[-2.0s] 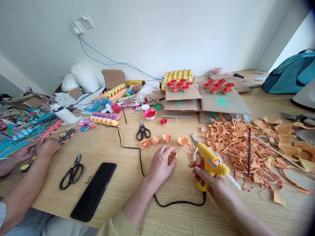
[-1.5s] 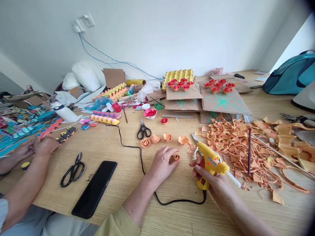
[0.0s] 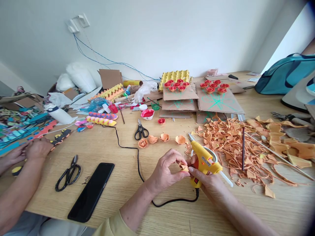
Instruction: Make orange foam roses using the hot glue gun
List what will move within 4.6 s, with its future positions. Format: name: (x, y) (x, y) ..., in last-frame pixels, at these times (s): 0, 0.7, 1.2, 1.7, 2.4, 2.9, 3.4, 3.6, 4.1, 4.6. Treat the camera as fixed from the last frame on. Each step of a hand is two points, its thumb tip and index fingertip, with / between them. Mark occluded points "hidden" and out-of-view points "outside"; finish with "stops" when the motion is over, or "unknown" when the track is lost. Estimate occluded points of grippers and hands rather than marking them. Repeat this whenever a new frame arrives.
yellow hot glue gun: (203, 159) (204, 159) (207, 157) (233, 158) (219, 160) (216, 153) (211, 154) (216, 151) (223, 153) (221, 149)
small orange foam rosebud: (184, 168) (180, 164) (164, 151) (164, 151) (175, 152) (176, 149) (192, 158) (178, 151) (120, 142) (162, 149)
left hand: (192, 174)/(186, 168) (187, 168)/(184, 163) (166, 154)/(166, 150) (166, 155)/(166, 151) (176, 156)/(179, 153) (178, 152)/(181, 146) (191, 163)/(196, 157) (177, 155)/(181, 150) (122, 145)/(120, 140) (160, 152)/(165, 148)
right hand: (190, 167)/(193, 164) (190, 164)/(193, 164) (195, 163)/(196, 164) (217, 161)/(216, 164) (208, 166)/(205, 168) (200, 157)/(203, 158) (193, 158)/(198, 161) (199, 157)/(203, 158) (206, 159)/(207, 159) (209, 154)/(209, 152)

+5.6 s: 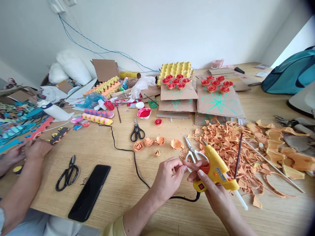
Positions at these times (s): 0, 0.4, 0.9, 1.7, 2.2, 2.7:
yellow hot glue gun: (217, 168) (216, 165) (211, 165) (227, 168) (221, 168) (217, 165)
orange foam outer petal cup: (176, 144) (176, 144) (176, 144) (176, 144) (177, 143) (172, 165)
orange foam inner petal cup: (176, 144) (176, 144) (176, 144) (176, 144) (177, 143) (172, 164)
left hand: (185, 166)/(185, 175) (175, 159)/(177, 164) (184, 166)/(185, 168) (181, 161)/(182, 161) (178, 148)/(179, 141) (173, 170)/(175, 159)
right hand: (200, 171)/(197, 166) (201, 167)/(198, 166) (200, 169)/(197, 166) (211, 169)/(207, 168) (208, 171)/(203, 169) (204, 166)/(201, 167)

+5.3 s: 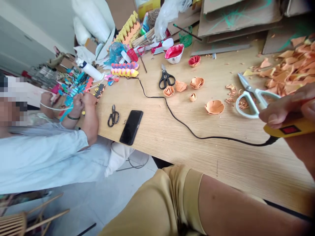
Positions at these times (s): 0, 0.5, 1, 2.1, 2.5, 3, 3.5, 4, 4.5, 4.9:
yellow hot glue gun: hidden outside (290, 94) (254, 121) stops
orange foam outer petal cup: (215, 108) (208, 115) (208, 112) (212, 105) stops
orange foam inner petal cup: (215, 106) (207, 114) (207, 113) (202, 104) (204, 104) (203, 104) stops

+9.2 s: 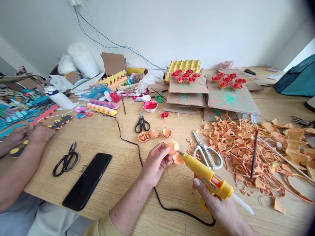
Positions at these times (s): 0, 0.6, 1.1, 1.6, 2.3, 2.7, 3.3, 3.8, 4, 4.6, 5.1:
yellow hot glue gun: (207, 177) (208, 178) (207, 177) (211, 174) (209, 176) (205, 179) (216, 160) (220, 156) (219, 152) (205, 146) (202, 147)
orange foam inner petal cup: (173, 147) (173, 146) (175, 146) (176, 147) (173, 146) (174, 146) (166, 139) stops
left hand: (173, 149)/(167, 151) (174, 148)/(168, 153) (175, 150)/(171, 154) (176, 150)/(173, 156) (170, 148)/(168, 152) (173, 148)/(169, 152) (165, 143)/(163, 145) stops
right hand: (193, 178)/(193, 185) (193, 178)/(194, 188) (194, 178)/(193, 185) (196, 177)/(196, 182) (194, 177)/(196, 187) (192, 179)/(193, 188) (206, 163)/(200, 158) (218, 166)/(214, 161) (217, 160)/(215, 159) (202, 152)/(208, 154) (200, 152)/(209, 156)

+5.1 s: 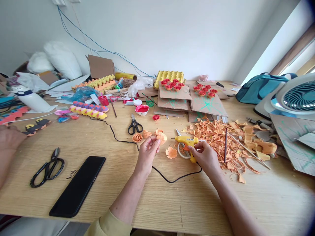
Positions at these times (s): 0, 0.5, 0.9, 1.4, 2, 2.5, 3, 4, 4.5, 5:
orange foam outer petal cup: (171, 153) (171, 152) (171, 152) (172, 154) (177, 156) (176, 157) (177, 157) (177, 158) (178, 157) (177, 160)
orange foam inner petal cup: (161, 137) (174, 146) (185, 143) (182, 151) (186, 149) (181, 155) (181, 156) (180, 157) (178, 154) (178, 158)
left hand: (162, 139)/(160, 142) (173, 152)/(175, 153) (176, 157)/(173, 141) (174, 160)/(174, 145) (180, 163)/(179, 149) (181, 163)/(181, 148) (180, 164)/(182, 149) (183, 166)/(182, 149) (181, 159)/(181, 149) (176, 161)/(183, 153)
right hand: (188, 146)/(195, 150) (180, 146)/(183, 147) (189, 142)/(193, 149) (187, 149)/(190, 155) (190, 145)/(194, 153) (186, 150)/(190, 157) (184, 152)/(189, 158) (184, 153)/(190, 159) (186, 148)/(187, 152) (182, 153)/(181, 156)

